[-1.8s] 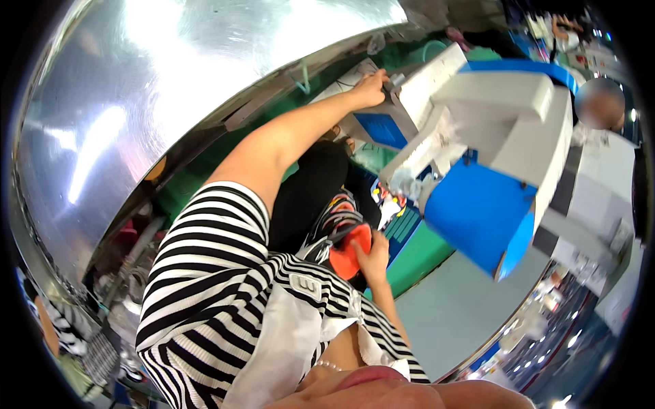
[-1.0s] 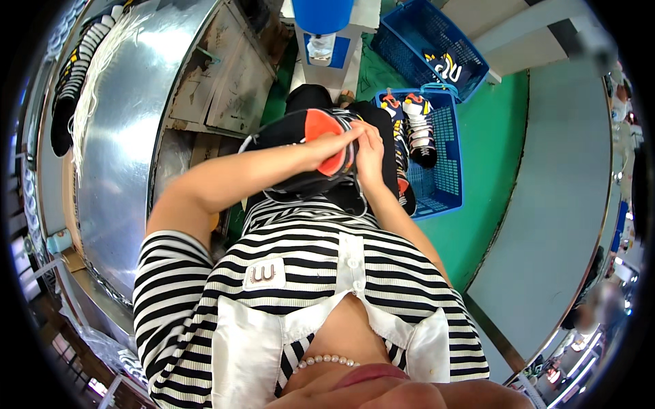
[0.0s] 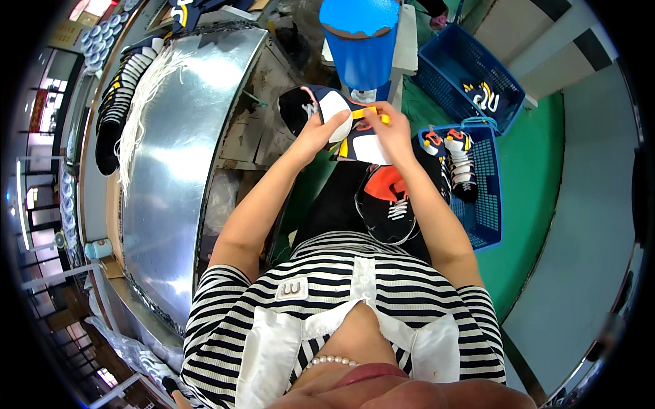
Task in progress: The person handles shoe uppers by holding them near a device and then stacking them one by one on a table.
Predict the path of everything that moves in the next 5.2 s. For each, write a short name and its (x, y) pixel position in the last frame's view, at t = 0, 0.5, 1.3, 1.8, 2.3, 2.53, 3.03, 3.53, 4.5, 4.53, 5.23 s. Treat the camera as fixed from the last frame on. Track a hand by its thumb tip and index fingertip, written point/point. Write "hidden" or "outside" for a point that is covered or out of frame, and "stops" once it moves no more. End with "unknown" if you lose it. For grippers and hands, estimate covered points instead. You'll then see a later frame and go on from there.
bunch of black laced shoe uppers: (333, 123) (354, 120) (308, 102) (315, 133) (181, 88) (180, 97) stops
bunch of black laced shoe uppers: (387, 202) (387, 202) (387, 202) (390, 206) (396, 172) (371, 164) (341, 145) (344, 122) (313, 142) (311, 137) (305, 140)
left hand: (346, 112)/(349, 114) (343, 87)/(351, 91) (345, 104)/(343, 95) (313, 107)/(314, 106) (204, 61)/(195, 67) (217, 94)/(210, 94) (344, 133)/(353, 137) (349, 103)/(351, 105) (347, 133)/(345, 128) (347, 129)/(345, 123) (300, 118)/(307, 117)
right hand: (365, 113)/(366, 112) (373, 94)/(374, 97) (368, 100)/(371, 104) (387, 169)/(393, 157) (431, 142)/(437, 120) (399, 140)/(420, 122) (394, 127)/(395, 123) (370, 106)/(369, 110) (363, 120)/(365, 122) (365, 117)/(366, 119) (389, 171)/(392, 156)

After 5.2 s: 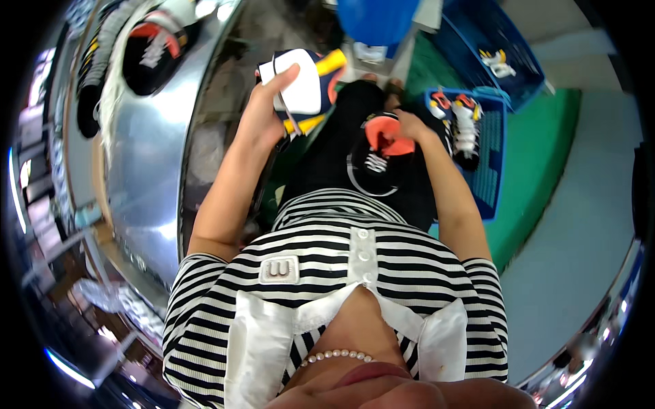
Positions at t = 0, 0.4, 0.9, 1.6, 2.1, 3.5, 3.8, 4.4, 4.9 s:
bunch of black laced shoe uppers: (297, 90) (123, 119) (164, 4) stops
bunch of black laced shoe uppers: (381, 153) (386, 155) (393, 118) (339, 85) (363, 81) (343, 64) (259, 97) (134, 61) (142, 65)
bunch of black laced shoe uppers: hidden hidden (386, 157) (386, 157) (386, 157) (386, 157) (391, 147) (414, 131) (383, 164)
left hand: (292, 65)/(301, 62) (135, 68)/(129, 69) (201, 76)/(206, 73) (342, 64)/(346, 67) (352, 39)/(357, 41) (342, 27)/(356, 35) (259, 79)/(261, 72) (148, 16)/(147, 21) (421, 105)/(434, 113)
right hand: (390, 125)/(395, 109) (391, 131)/(390, 115) (433, 104)/(468, 91) (373, 82)/(386, 69) (388, 50)/(386, 52) (391, 35)/(388, 41) (392, 116)/(394, 102) (449, 111)/(462, 91) (410, 125)/(473, 92)

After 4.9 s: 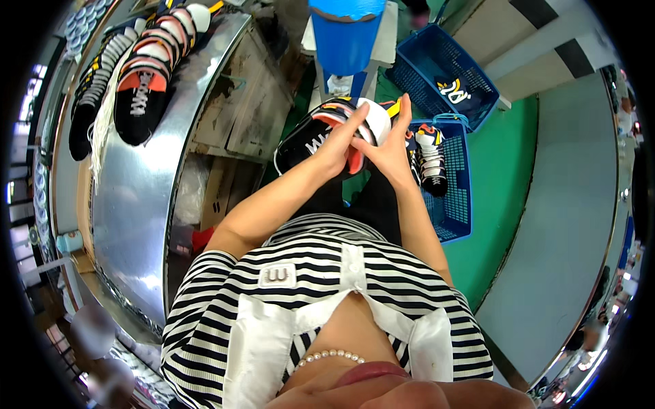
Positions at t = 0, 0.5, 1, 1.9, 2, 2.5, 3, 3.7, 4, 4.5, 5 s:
bunch of black laced shoe uppers: (333, 138) (313, 110) (335, 100) (288, 79) (295, 73) (260, 99) (100, 128) hidden hidden hidden (134, 105)
left hand: (365, 110)/(379, 119) (322, 98)/(326, 103) (313, 74)/(318, 79) (317, 94)/(311, 88) (316, 86)/(313, 79) (253, 94)/(255, 91) (119, 86)/(128, 92) (419, 139)/(424, 121) (423, 140)/(431, 133) (465, 162)/(495, 155) (395, 99)/(405, 116)
right hand: (360, 132)/(409, 97) (336, 115)/(345, 102) (341, 84)/(339, 88) (338, 88)/(338, 90) (342, 84)/(342, 88) (374, 99)/(370, 101) (424, 177)/(421, 179) (429, 175)/(432, 189) (438, 162)/(432, 163) (482, 178)/(478, 165) (432, 175)/(411, 187)

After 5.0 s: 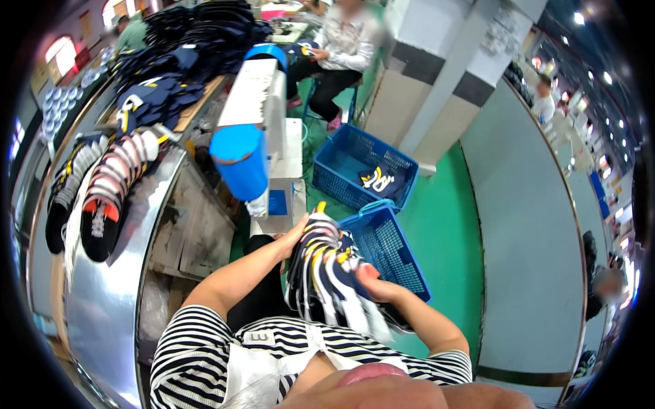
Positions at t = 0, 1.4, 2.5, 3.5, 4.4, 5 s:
bunch of black laced shoe uppers: (374, 307) (265, 242) (234, 226) (216, 225) (129, 259) (95, 250)
bunch of black laced shoe uppers: hidden (296, 289) (296, 289) (296, 289) (291, 289) (261, 255)
left hand: (310, 213)/(324, 225) (263, 261)/(288, 254) (246, 211)/(249, 211) (239, 225)/(236, 219) (133, 253)/(126, 247) (118, 227)/(116, 226)
right hand: (355, 267)/(342, 283) (308, 217)/(324, 191) (262, 211)/(262, 213) (257, 217)/(256, 217) (305, 260)/(304, 249) (291, 234)/(312, 208)

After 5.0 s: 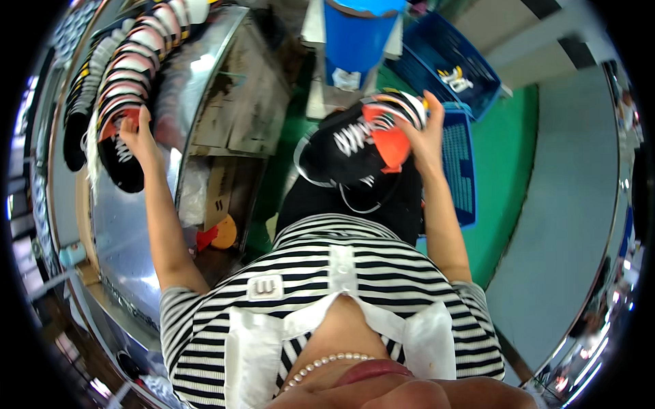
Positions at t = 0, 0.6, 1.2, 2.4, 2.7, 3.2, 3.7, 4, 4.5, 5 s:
bunch of black laced shoe uppers: (121, 143) (117, 96) stops
bunch of black laced shoe uppers: (360, 141) (326, 125) (325, 99) (305, 71) (315, 100) (136, 199) (115, 160) (111, 143) stops
bunch of black laced shoe uppers: (368, 192) (368, 192) (368, 192) (368, 192) (368, 192) (365, 166) (373, 161) (319, 150) (314, 108) (338, 110)
left hand: (154, 104)/(150, 103) (305, 100)/(319, 106) (332, 78)/(333, 78) (328, 73)/(329, 71) (300, 65)/(313, 68) (133, 151)/(129, 148) (146, 123)/(145, 122) (350, 112)/(369, 119) (313, 91)/(317, 93) (324, 68)/(331, 73)
right hand: (396, 121)/(424, 98) (381, 107)/(377, 102) (352, 85)/(351, 87) (355, 79)/(354, 82) (375, 83)/(375, 83) (382, 142)/(388, 129) (402, 137)/(423, 120) (359, 135)/(399, 101) (333, 102)/(337, 97) (352, 77)/(354, 83)

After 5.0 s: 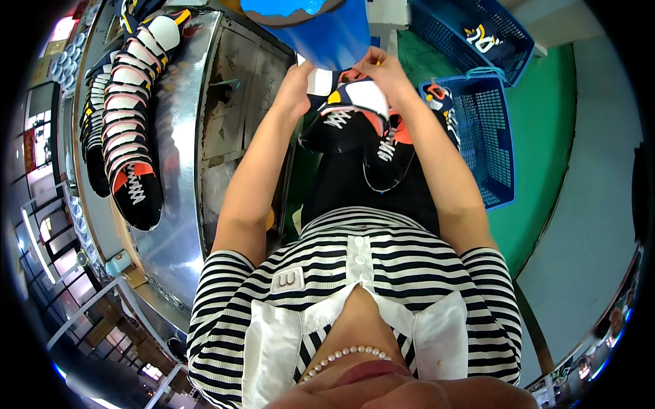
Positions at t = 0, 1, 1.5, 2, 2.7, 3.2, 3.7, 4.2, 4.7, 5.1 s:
bunch of black laced shoe uppers: (338, 107) (278, 93) (313, 88) (159, 228) (143, 211) stops
bunch of black laced shoe uppers: (389, 153) (389, 153) (389, 153) (395, 134) (394, 132) (349, 165) (335, 131) (353, 105) (355, 134) (318, 128)
left hand: (317, 57)/(329, 58) (315, 84)/(311, 72) (305, 52)/(321, 53) (147, 212)/(148, 203) (242, 170)/(248, 154) (393, 146)/(400, 131) (337, 105)/(341, 99) (320, 63)/(328, 59) (344, 123)/(351, 117) (334, 112)/(331, 101)
right hand: (352, 61)/(355, 65) (348, 71)/(352, 72) (359, 50)/(358, 56) (405, 106)/(403, 83) (416, 106)/(436, 81) (434, 106)/(438, 97) (354, 107)/(362, 96) (356, 65)/(355, 71) (420, 61)/(414, 72) (387, 95)/(393, 83)

